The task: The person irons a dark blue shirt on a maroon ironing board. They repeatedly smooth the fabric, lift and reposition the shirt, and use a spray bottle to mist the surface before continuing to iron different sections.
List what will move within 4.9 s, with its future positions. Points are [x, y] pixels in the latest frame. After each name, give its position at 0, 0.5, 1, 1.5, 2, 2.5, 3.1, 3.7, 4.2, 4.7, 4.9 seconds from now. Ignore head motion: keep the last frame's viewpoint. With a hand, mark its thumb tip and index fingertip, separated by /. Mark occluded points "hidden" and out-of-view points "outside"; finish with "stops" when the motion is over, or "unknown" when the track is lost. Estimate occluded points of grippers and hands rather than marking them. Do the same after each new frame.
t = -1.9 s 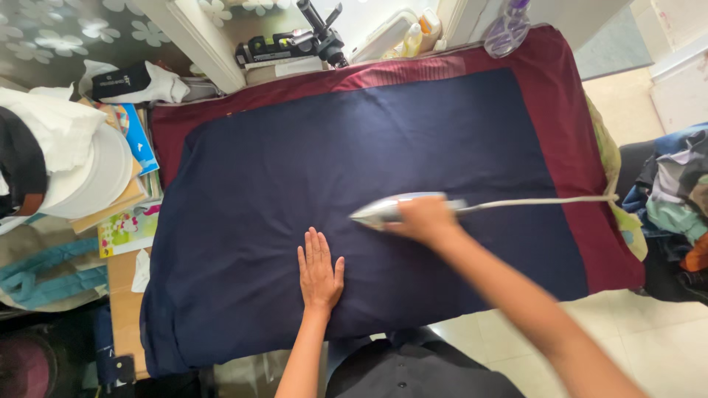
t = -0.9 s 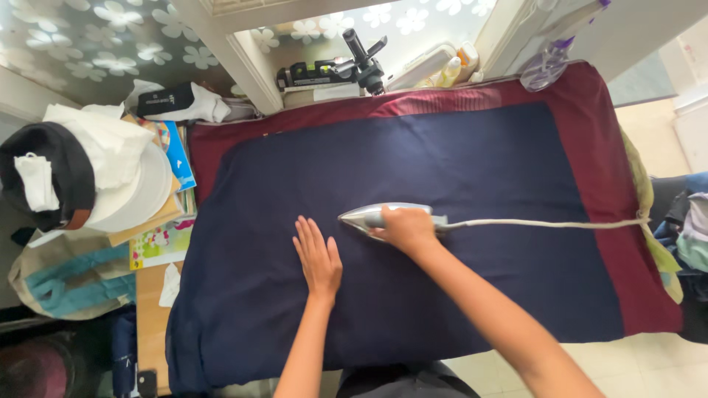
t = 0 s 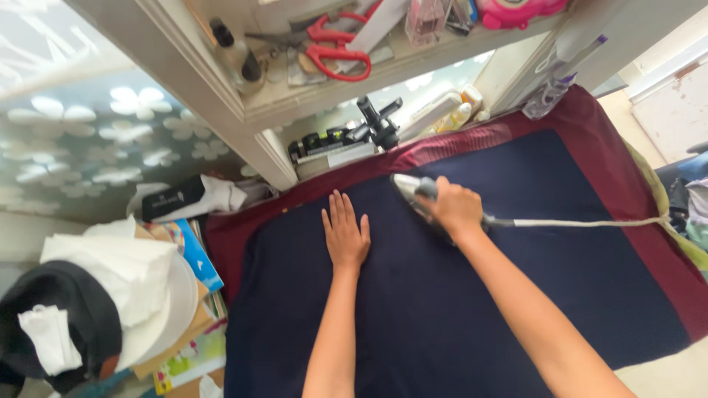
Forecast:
grey corded iron: [431, 203] [498, 290] [462, 186] [549, 267] [525, 178] [609, 254] [581, 146] [665, 292] [612, 188] [602, 171] [602, 171]
dark blue shirt: [431, 282] [431, 282] [431, 282] [431, 282] [431, 282] [431, 282] [431, 282] [431, 282] [393, 292] [365, 334] [356, 343]
left hand: [366, 216]/[343, 195] [367, 217]/[343, 195] [364, 220]/[341, 197] [423, 210]/[400, 187] [438, 210]/[414, 186] [439, 207]/[414, 183] [436, 201]/[411, 177] [588, 185]/[611, 171] [518, 279]/[518, 273] [456, 354]/[451, 349] outside
right hand: [418, 201]/[442, 195] [480, 277]/[504, 276] [452, 179]/[475, 175] [538, 265]/[557, 256] [518, 179]/[538, 171] [601, 255]/[624, 248] [571, 140]/[594, 137] [659, 282]/[682, 297] [600, 183]/[622, 176] outside/[525, 360] outside/[545, 390]

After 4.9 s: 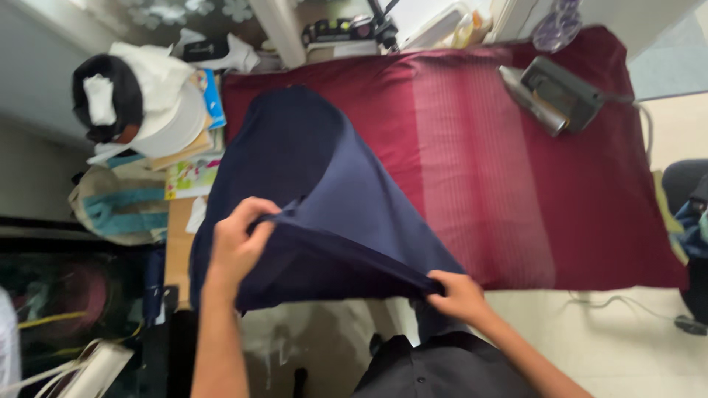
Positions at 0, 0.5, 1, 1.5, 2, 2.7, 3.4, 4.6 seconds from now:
dark blue shirt: [310, 216] [332, 230] [377, 257] [425, 269] [362, 298] [375, 305] [454, 345] [379, 186]
left hand: [271, 222]/[273, 213] [277, 284]/[264, 263] [319, 211]/[325, 205] [193, 285]/[201, 258] outside [405, 340]/[398, 322] [271, 379]/[270, 370] [54, 75]/[67, 80]
right hand: [430, 295]/[428, 283] [509, 273]/[503, 268] [556, 316]/[585, 292] outside outside [550, 280]/[535, 275] [621, 291]/[606, 264] [685, 76]/[667, 70]

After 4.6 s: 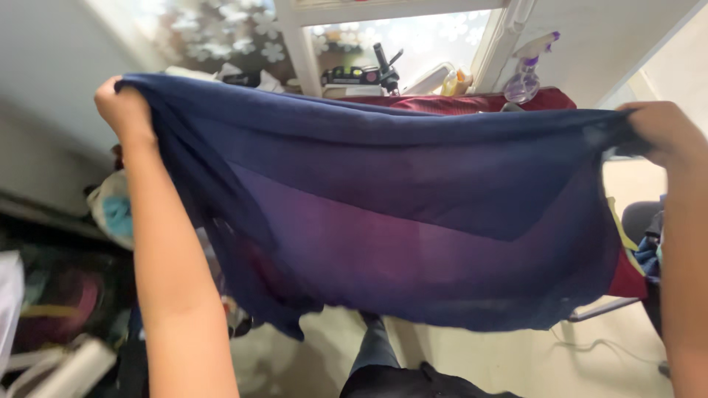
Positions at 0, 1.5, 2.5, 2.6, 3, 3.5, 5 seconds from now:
grey corded iron: [512, 107] [512, 107] [512, 107] [512, 107] [526, 135] [552, 156] [547, 134]
clear spray bottle with purple nozzle: [525, 74] [525, 74] [525, 74] [525, 74] [525, 74] [549, 77] [492, 203]
left hand: [129, 86]/[137, 91] [265, 109]/[254, 96] [244, 249]/[229, 249] [244, 244]/[229, 239] [396, 154]/[395, 152] [564, 69]/[554, 52] [309, 220]/[314, 214]
right hand: [626, 123]/[613, 118] [450, 104]/[463, 87] [568, 287]/[580, 298] [562, 274]/[575, 279] [520, 141]/[539, 133] [551, 156]/[571, 158] [476, 156]/[472, 151]

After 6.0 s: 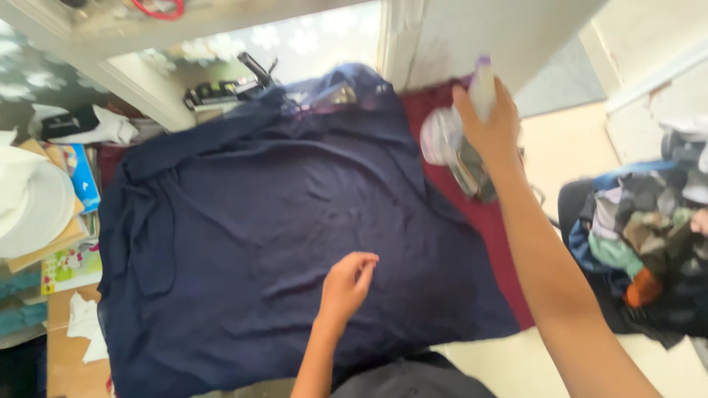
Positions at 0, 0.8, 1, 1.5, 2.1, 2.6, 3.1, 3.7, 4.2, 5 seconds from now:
grey corded iron: [473, 174] [466, 145] [434, 145] [242, 266] [242, 273] [214, 215] [334, 290] [266, 301] [439, 267] [501, 251]
clear spray bottle with purple nozzle: [457, 119] [448, 57] stops
left hand: [369, 265]/[371, 259] [271, 299]/[274, 293] [228, 317]/[231, 310] [225, 304]/[196, 289] [201, 303]/[175, 290] [198, 309]/[176, 293] [195, 312]/[173, 295] [193, 315]/[171, 297] [200, 311]/[179, 293] [252, 271]/[231, 252]
right hand: [463, 101]/[491, 82] [470, 138]/[492, 123] [447, 146]/[464, 132] [249, 270]/[259, 257] [245, 280]/[256, 265] [234, 215]/[249, 203] [338, 302]/[345, 283] [263, 320]/[273, 306] [436, 272]/[459, 257] [488, 258]/[507, 244]

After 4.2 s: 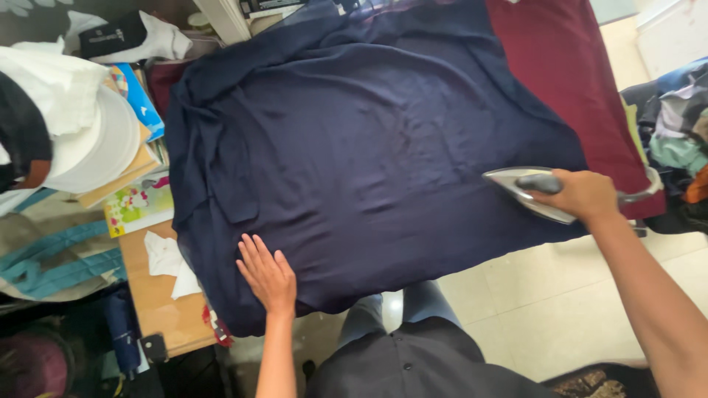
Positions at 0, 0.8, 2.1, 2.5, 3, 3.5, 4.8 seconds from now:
grey corded iron: [534, 191] [593, 175] [381, 181] [498, 157] [392, 168] [362, 99] [426, 118]
left hand: [278, 251]/[254, 234] [326, 209]/[302, 191] [328, 209]/[302, 193] [326, 207]/[298, 192] [328, 177]/[300, 156] [327, 175]/[299, 154] [379, 160]/[351, 136]
right hand: [522, 199]/[544, 183] [576, 182]/[593, 167] [373, 195]/[387, 177] [486, 165]/[500, 147] [387, 174]/[397, 157] [354, 101]/[373, 94] [415, 119]/[439, 113]

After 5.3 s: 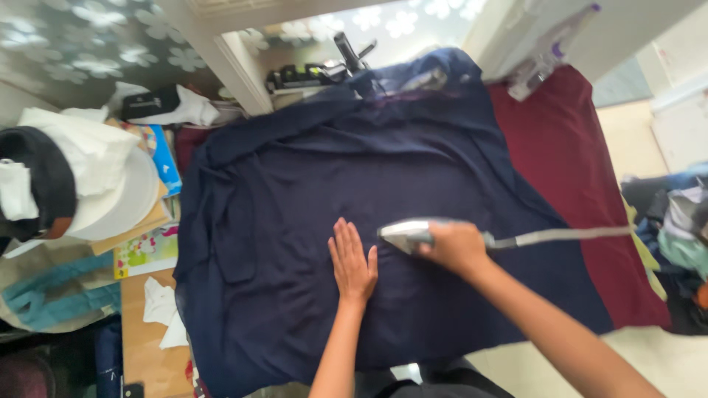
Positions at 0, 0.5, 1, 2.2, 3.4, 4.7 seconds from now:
grey corded iron: [426, 238] [398, 177] [482, 222] [518, 264] [575, 213] [414, 341]
left hand: [375, 248]/[348, 225] [369, 251]/[343, 232] [408, 265]/[378, 245] [411, 268]/[383, 248] [414, 269]/[385, 247] [327, 334]/[306, 312]
right hand: [419, 239]/[428, 225] [395, 184]/[409, 174] [480, 226]/[499, 219] [508, 265]/[525, 255] [562, 213]/[587, 207] [409, 364]/[417, 349]

